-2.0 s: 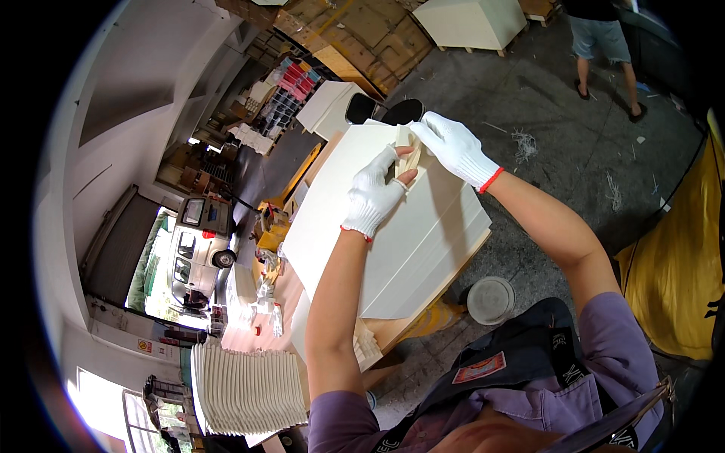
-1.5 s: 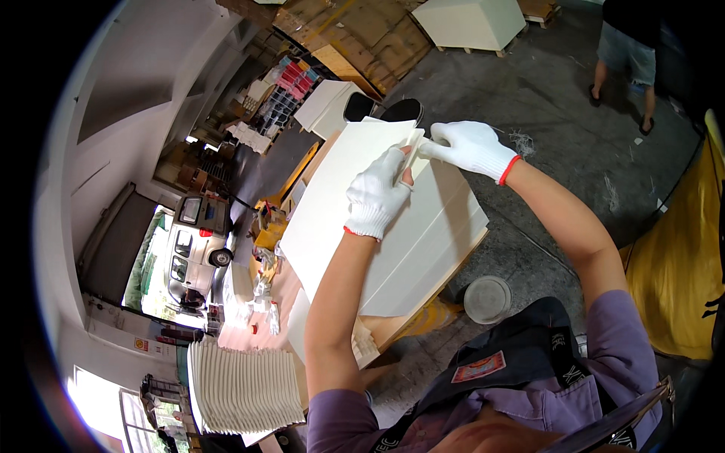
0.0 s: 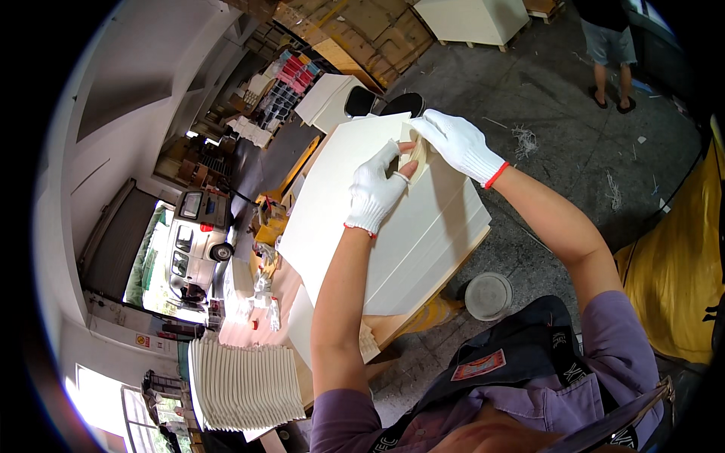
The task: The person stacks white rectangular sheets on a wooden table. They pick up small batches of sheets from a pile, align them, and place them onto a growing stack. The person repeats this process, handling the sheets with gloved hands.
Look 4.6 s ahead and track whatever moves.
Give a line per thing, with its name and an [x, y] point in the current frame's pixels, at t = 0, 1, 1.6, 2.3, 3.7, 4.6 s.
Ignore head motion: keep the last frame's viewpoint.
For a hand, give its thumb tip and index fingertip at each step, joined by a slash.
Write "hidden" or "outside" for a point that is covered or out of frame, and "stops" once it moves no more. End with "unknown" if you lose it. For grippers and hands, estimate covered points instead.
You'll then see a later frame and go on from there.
right hand: [417, 125]/[423, 127] [417, 124]/[427, 131] [431, 146]/[449, 144] [420, 128]/[426, 132] [424, 129]/[428, 132] [424, 130]/[438, 135]

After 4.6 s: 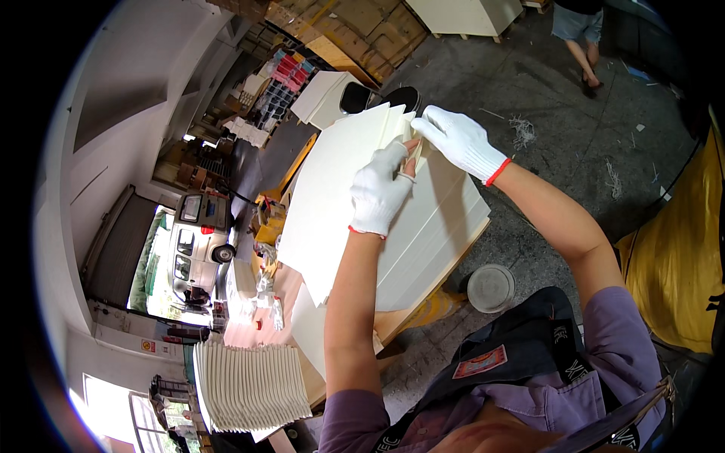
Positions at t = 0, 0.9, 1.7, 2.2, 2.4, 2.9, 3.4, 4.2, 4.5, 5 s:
batch of white sheets: [334, 190] [336, 196] [335, 182] [253, 276] [269, 311] [322, 329] [323, 327] [302, 327] stops
batch of white sheets: hidden hidden hidden [317, 242] [317, 242] [317, 242] [317, 242] [336, 197] stops
left hand: [412, 163]/[409, 140] [323, 314]/[349, 283] [283, 245]/[297, 243] [276, 344]/[275, 331] [305, 356]/[298, 354] [341, 355]/[338, 350] [338, 356]/[338, 353] [390, 165]/[389, 151] [393, 162]/[396, 150] [404, 168]/[396, 145]
right hand: [416, 124]/[431, 128] [393, 139]/[389, 138] [400, 129]/[394, 128] [250, 196]/[247, 192] [283, 271]/[276, 254] [420, 265]/[408, 255] [434, 259]/[421, 251] [417, 146]/[445, 142] [391, 138]/[410, 127] [408, 116]/[413, 127]

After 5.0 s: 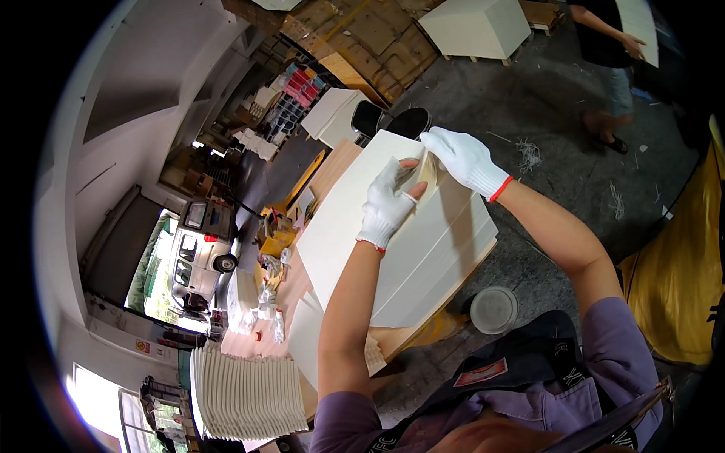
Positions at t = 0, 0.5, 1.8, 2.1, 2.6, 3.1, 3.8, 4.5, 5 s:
left hand: [421, 186]/[413, 163] [416, 182]/[414, 163] [424, 182]/[418, 166] [429, 186]/[417, 168] [423, 191]/[428, 156] [418, 184]/[416, 157] [425, 184]/[417, 162] stops
right hand: [428, 135]/[431, 147] [426, 138]/[434, 147] [427, 141]/[436, 147] [429, 140]/[437, 147] [445, 143]/[465, 149] [446, 161]/[460, 162] [431, 141]/[435, 148] stops

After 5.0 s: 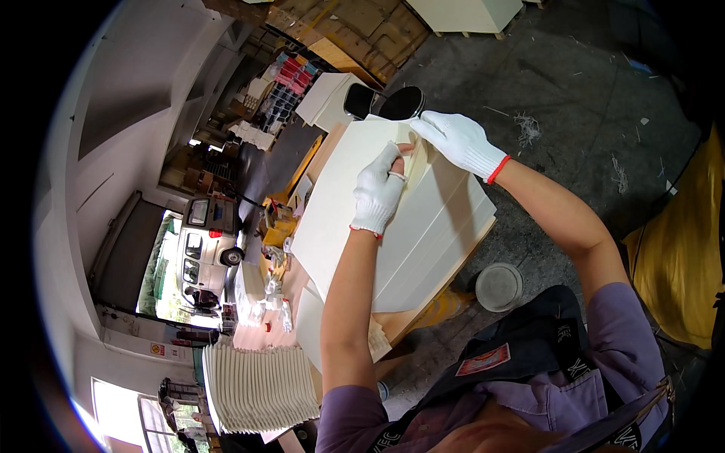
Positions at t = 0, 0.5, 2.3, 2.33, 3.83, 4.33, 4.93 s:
left hand: [411, 163]/[406, 144] [414, 167]/[408, 147] [414, 165]/[408, 145] [415, 165]/[409, 146] [414, 164]/[412, 151] [415, 170]/[414, 151] [420, 172]/[418, 154]
right hand: [416, 125]/[423, 130] [417, 126]/[422, 129] [418, 122]/[427, 132] [419, 123]/[428, 133] [418, 125]/[428, 132] [420, 125]/[431, 133] [430, 135]/[436, 134]

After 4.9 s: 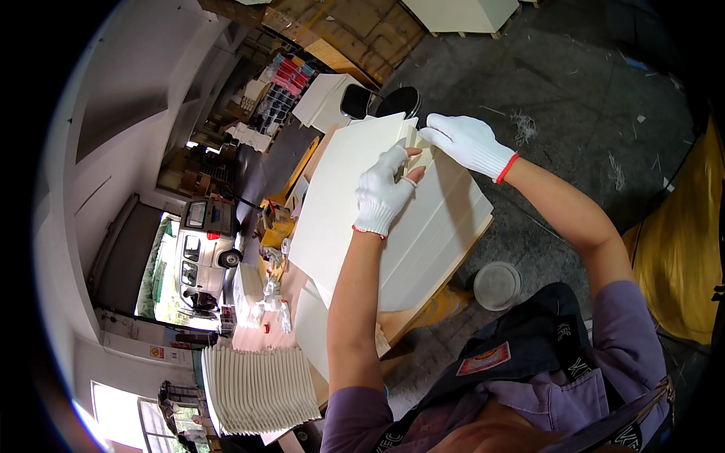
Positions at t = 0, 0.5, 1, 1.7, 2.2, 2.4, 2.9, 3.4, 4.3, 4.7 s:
batch of white sheets: [344, 197] [343, 197] [343, 198] [343, 198] [344, 198] [345, 197] [343, 198] [342, 200] [380, 187] [406, 216]
left hand: [416, 170]/[414, 152] [411, 164]/[406, 146] [408, 163]/[405, 149] [412, 166]/[408, 152] [411, 162]/[407, 147] [415, 167]/[409, 152] [407, 160]/[407, 143] [410, 167]/[409, 143] [325, 319]/[348, 283] [379, 307]/[387, 295]
right hand: [426, 133]/[433, 132] [427, 149]/[445, 140] [413, 124]/[417, 130] [416, 128]/[420, 129] [418, 128]/[422, 128] [418, 128]/[424, 129] [417, 129]/[426, 130] [420, 125]/[430, 123] [451, 144]/[439, 130] [485, 106]/[471, 103]

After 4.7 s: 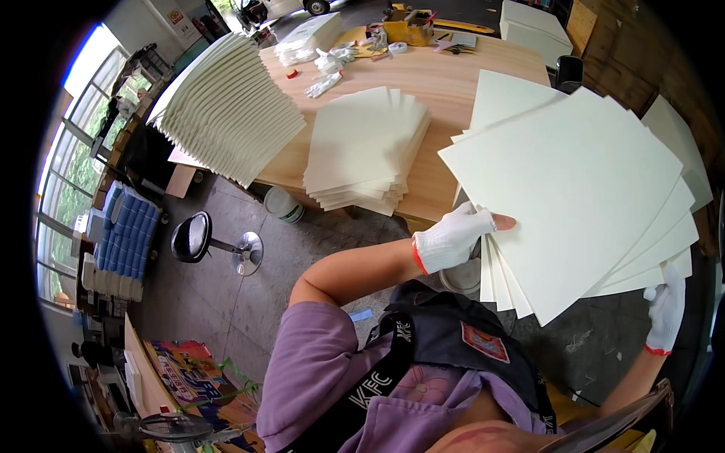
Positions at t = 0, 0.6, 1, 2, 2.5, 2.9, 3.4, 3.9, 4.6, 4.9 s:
batch of white sheets: [572, 198] [336, 82] [353, 135] [382, 127] stops
batch of white sheets: [504, 93] [504, 93] [504, 93] [504, 93] [574, 137] stops
left hand: [503, 218]/[507, 215] [330, 148]/[326, 145] [342, 168]/[342, 164] [614, 184]/[619, 178] [611, 189]/[620, 184] [608, 196]/[619, 180] [609, 194]/[622, 184] [611, 196]/[623, 184] [611, 198]/[618, 186] [618, 191]/[626, 184]
right hand: [669, 261]/[664, 242] [601, 244]/[585, 209] [593, 268]/[583, 246] [634, 204]/[630, 220] [645, 188]/[635, 202] [651, 197]/[636, 202] stops

